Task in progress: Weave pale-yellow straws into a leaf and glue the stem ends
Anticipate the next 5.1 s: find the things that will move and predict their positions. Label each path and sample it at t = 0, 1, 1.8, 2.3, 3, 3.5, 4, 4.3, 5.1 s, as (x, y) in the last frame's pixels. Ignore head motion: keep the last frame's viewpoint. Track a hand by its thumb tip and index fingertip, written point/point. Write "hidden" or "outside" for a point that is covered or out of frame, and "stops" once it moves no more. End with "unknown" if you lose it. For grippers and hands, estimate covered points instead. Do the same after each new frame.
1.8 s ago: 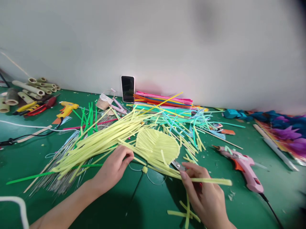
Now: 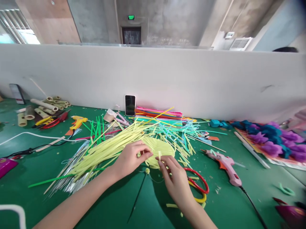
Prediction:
pale-yellow woven leaf on wire stem: (158, 150) (158, 152) (155, 153) (154, 155) (151, 155) stops
pale-yellow fuzzy straw: (155, 159) (156, 167) (157, 167) (153, 168) (149, 170) (147, 168) (145, 169) (144, 170) hidden
left hand: (153, 153)/(151, 156) (159, 160)/(155, 162) (142, 157)/(142, 158) (133, 163)/(132, 165) (123, 163)/(121, 167) (134, 165)/(134, 164) (141, 167)/(142, 169) (137, 167)/(139, 173) (141, 171)/(145, 171)
right hand: (161, 162)/(156, 162) (156, 168)/(153, 165) (174, 162)/(173, 164) (177, 169)/(177, 171) (183, 174)/(185, 178) (157, 177)/(152, 174) (150, 170)/(148, 172) (152, 172)/(149, 175) (147, 173)/(146, 173)

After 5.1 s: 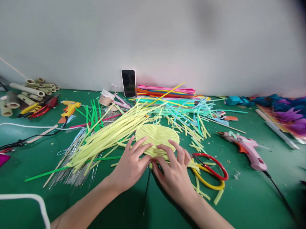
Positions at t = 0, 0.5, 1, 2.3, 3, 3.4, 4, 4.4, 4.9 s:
left hand: (149, 159)/(153, 159) (151, 159)/(153, 159) (150, 158)/(153, 159) (146, 157)/(149, 159) (150, 158)/(153, 156) (150, 157)/(156, 148) (113, 135)/(119, 133) (125, 139)/(124, 137) (126, 138)/(123, 139)
right hand: (156, 161)/(154, 162) (156, 159)/(154, 160) (156, 160)/(156, 162) (159, 161)/(157, 162) (156, 159)/(154, 154) (156, 156)/(153, 150) (158, 161)/(154, 158) (164, 157)/(161, 156) (164, 157)/(161, 157)

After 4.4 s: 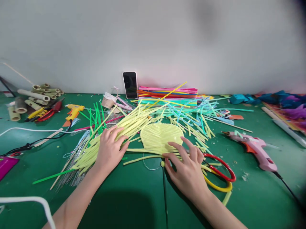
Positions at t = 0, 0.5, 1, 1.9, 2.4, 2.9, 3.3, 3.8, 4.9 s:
pale-yellow fuzzy straw: hidden hidden hidden (186, 151) (220, 151) (222, 151) (221, 150) (220, 149) (214, 153)
left hand: (128, 140)/(128, 139) (129, 140)/(127, 141) (127, 140)/(124, 141) (141, 156)/(147, 154) (140, 153)/(145, 153) (146, 160)/(148, 158) (146, 161)/(147, 161) (146, 161)/(149, 159) (150, 162)/(155, 159)
right hand: (168, 158)/(165, 158) (168, 158)/(165, 158) (168, 158)/(164, 157) (191, 151)/(183, 151) (260, 138)/(242, 146) (264, 144)/(235, 146) (248, 144)/(224, 146) (261, 148)/(232, 144) (216, 143)/(214, 157)

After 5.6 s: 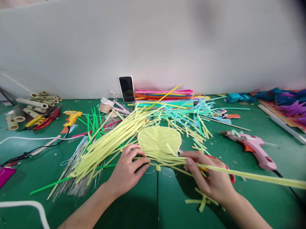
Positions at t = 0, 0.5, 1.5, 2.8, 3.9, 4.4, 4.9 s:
pale-yellow fuzzy straw: (203, 166) (193, 162) (191, 163) (188, 163) (187, 163) (189, 164) (188, 166)
left hand: (147, 164)/(151, 162) (141, 161)/(142, 163) (143, 162)/(143, 162) (144, 160)/(141, 161) (143, 159)/(140, 163) (143, 160)/(139, 165) (145, 161)/(142, 164)
right hand: (188, 161)/(182, 156) (181, 159)/(178, 154) (180, 159)/(176, 155) (182, 160)/(177, 156) (182, 160)/(177, 156) (181, 160)/(176, 155) (179, 161)/(173, 157)

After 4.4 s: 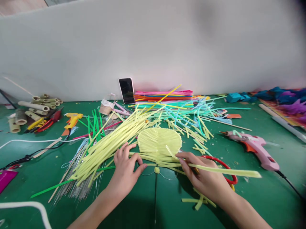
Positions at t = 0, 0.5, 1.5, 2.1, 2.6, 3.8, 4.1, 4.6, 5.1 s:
pale-yellow fuzzy straw: (189, 165) (188, 167) (168, 166) (163, 166) (163, 165) (156, 178) (154, 179) (157, 175) (155, 161)
left hand: (143, 162)/(140, 166) (146, 162)/(143, 166) (146, 161)/(148, 160) (128, 156)/(133, 155) (139, 156)/(141, 158) (152, 180)/(161, 179) (152, 180)/(157, 180) (153, 179)/(155, 179) (137, 162)/(139, 163)
right hand: (182, 161)/(177, 156) (179, 163)/(174, 158) (176, 166)/(170, 168) (170, 168)/(168, 168) (173, 166)/(171, 163) (162, 183)/(154, 181) (161, 188)/(154, 174) (166, 177)/(163, 177) (183, 153)/(182, 156)

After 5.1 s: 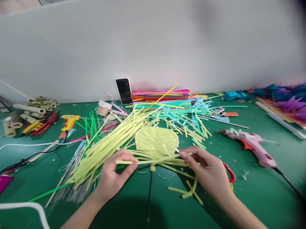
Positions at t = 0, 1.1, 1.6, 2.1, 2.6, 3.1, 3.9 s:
pale-yellow woven leaf on wire stem: (156, 145) (157, 137) (157, 137) (158, 136) (158, 139) stops
pale-yellow fuzzy straw: (154, 162) (158, 152) (158, 152) (159, 151) (159, 154) stops
left hand: (135, 163)/(137, 164) (127, 154)/(125, 158) (126, 154)/(125, 159) (121, 151)/(118, 155) (123, 150)/(120, 153) (117, 145)/(118, 148) (115, 144)/(112, 138)
right hand: (181, 153)/(181, 156) (192, 144)/(197, 153) (192, 145)/(198, 154) (193, 142)/(198, 152) (193, 142)/(193, 149) (193, 141)/(195, 149) (191, 141)/(192, 148)

